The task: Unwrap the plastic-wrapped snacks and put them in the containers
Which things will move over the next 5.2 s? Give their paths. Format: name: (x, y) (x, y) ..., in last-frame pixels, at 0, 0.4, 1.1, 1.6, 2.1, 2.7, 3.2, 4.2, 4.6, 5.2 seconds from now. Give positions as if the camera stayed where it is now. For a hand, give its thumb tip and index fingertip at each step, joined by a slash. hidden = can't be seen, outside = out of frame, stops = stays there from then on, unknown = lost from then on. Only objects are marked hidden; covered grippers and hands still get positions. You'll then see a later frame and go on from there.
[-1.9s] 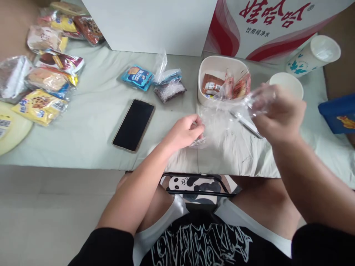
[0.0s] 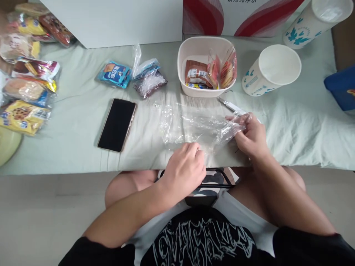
clear plastic wrap sheet: (201, 129) (204, 130) (203, 122) (198, 123) (210, 148) (208, 134) (218, 132) (210, 133) (206, 127) (210, 139)
left hand: (204, 164)/(201, 163) (175, 152)/(175, 142) (173, 111)/(165, 101) (166, 117)/(166, 100) (184, 130)/(190, 113) (196, 125)/(197, 104) (198, 121)/(200, 119) (194, 126)/(196, 124) (185, 121)/(195, 120) (187, 126)/(200, 127)
right hand: (232, 131)/(236, 127) (237, 131)/(240, 118) (242, 115)/(247, 106) (234, 123)/(237, 103) (222, 148)/(220, 119) (217, 123)/(220, 125) (222, 122)/(223, 127) (231, 117)/(235, 92) (218, 137)/(225, 104) (224, 124)/(219, 121)

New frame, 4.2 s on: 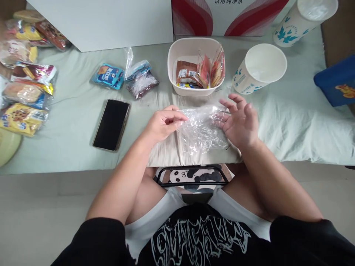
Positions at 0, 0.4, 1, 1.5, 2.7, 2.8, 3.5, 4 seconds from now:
clear plastic wrap sheet: (201, 132) (197, 126) (200, 137) (189, 132) (198, 122) (201, 122) (198, 122) (199, 139)
left hand: (185, 125)/(187, 123) (177, 120)/(186, 119) (178, 125)/(190, 126) (170, 129)/(183, 123) (189, 121)/(185, 118) (187, 121)/(184, 117) (180, 121)/(174, 103) (187, 119)/(180, 110)
right hand: (221, 115)/(225, 91) (208, 135)/(214, 103) (214, 123)/(208, 119) (213, 138)/(205, 137) (207, 124)/(210, 127) (213, 120)/(212, 120) (215, 124)/(215, 113) (198, 142)/(199, 140)

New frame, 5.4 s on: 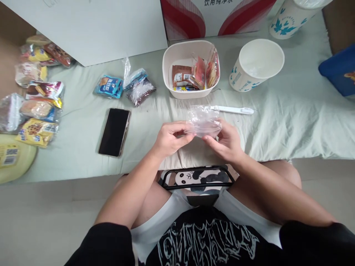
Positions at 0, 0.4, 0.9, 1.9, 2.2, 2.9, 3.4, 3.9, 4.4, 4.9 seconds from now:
clear plastic wrap sheet: (203, 122) (200, 128) (201, 131) hidden hidden hidden (253, 72) stops
clear plastic wrap sheet: (141, 92) (141, 92) (141, 92) (141, 92) (133, 98) (159, 104) (186, 117) (184, 118) (186, 119) (180, 117)
dark brown snack packets: (141, 93) (141, 93) (141, 93) (141, 93) (133, 99) (158, 106) (183, 117) (179, 116) (182, 118) (178, 117)
white utility knife: (231, 109) (231, 109) (231, 109) (231, 109) (231, 109) (231, 109) (231, 109) (227, 107) (197, 124) (220, 112)
left hand: (197, 136)/(195, 134) (196, 137)/(188, 122) (193, 132)/(187, 117) (185, 128)/(185, 124) (182, 133)/(185, 133) (150, 120)/(152, 128) (182, 126)/(175, 122) (183, 122)/(176, 105) (184, 124)/(172, 103) (173, 115)/(165, 109)
right hand: (201, 135)/(207, 139) (202, 130)/(210, 113) (203, 134)/(210, 133) (238, 29)/(250, 49) (142, 100)/(135, 101) (158, 124)/(156, 125) (195, 138)/(185, 136) (227, 113)/(226, 110) (202, 129)/(196, 126) (222, 115)/(220, 112)

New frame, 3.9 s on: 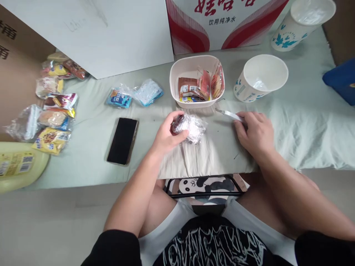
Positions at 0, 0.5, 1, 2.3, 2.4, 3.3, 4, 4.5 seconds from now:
clear plastic wrap sheet: (190, 127) (193, 127) (187, 126) (199, 139) (200, 131) (195, 149) (199, 153) (203, 142)
dark brown snack packets: (186, 126) (189, 127) (185, 127) (201, 141) (199, 133) (198, 132) (201, 137) (246, 113)
white utility knife: (233, 116) (203, 134) (226, 121) (228, 124) stops
left hand: (190, 132)/(184, 115) (191, 133)/(180, 113) (181, 126)/(172, 119) (172, 132)/(177, 119) (168, 131)/(174, 119) (182, 160)/(181, 162) (181, 126)/(179, 130) (179, 136)/(180, 132)
right hand: (233, 122)/(232, 119) (209, 138)/(203, 135) (228, 124)/(226, 121) (228, 133)/(220, 135) (239, 126)/(230, 129) (219, 151)/(217, 154) (198, 141)/(194, 127) (223, 122)/(234, 111)

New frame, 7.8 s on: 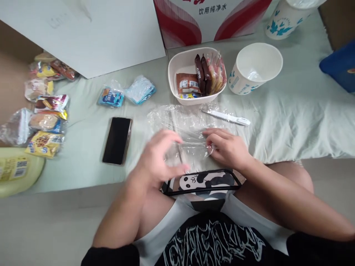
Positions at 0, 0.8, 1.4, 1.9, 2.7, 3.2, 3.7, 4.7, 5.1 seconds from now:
clear plastic wrap sheet: (183, 133) (186, 121) (193, 128) (193, 131) (197, 145) (183, 157) (186, 141) (190, 139) (196, 150)
left hand: (183, 156)/(180, 142) (156, 128)/(155, 128) (159, 125)/(160, 126) (157, 122)/(156, 121) (171, 134)/(170, 118) (178, 151)/(182, 133) (165, 121)/(156, 101) (185, 134)/(185, 127) (175, 130)/(174, 129)
right hand: (210, 144)/(207, 147) (221, 143)/(226, 138) (233, 115)/(236, 116) (230, 119)/(234, 111) (224, 156)/(215, 133) (189, 158)/(190, 153) (192, 148)/(207, 144) (197, 127)/(202, 127) (201, 127)/(206, 127)

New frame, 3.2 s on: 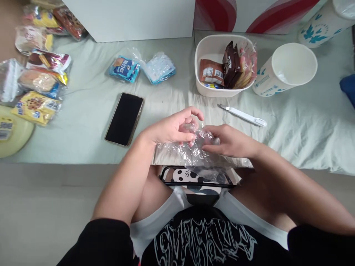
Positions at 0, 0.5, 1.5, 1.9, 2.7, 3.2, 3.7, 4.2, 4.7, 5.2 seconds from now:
clear plastic wrap sheet: (197, 148) (204, 132) (208, 131) (215, 143) (206, 129) (210, 124) (220, 128) (216, 152) (210, 130) (215, 131)
left hand: (196, 141)/(202, 123) (186, 108)/(179, 84) (205, 124)/(203, 118) (199, 117)/(194, 117) (196, 119)/(190, 92) (202, 116)/(197, 113) (191, 112)/(193, 118) (199, 137)/(204, 121) (215, 130)/(213, 126) (211, 128)/(206, 129)
right hand: (202, 150)/(203, 145) (210, 140)/(224, 139) (219, 119)/(220, 122) (227, 119)/(227, 121) (223, 123)/(229, 110) (221, 121)/(223, 124) (250, 110)/(236, 125) (242, 122)/(217, 126) (213, 131)/(216, 128) (223, 125)/(222, 119)

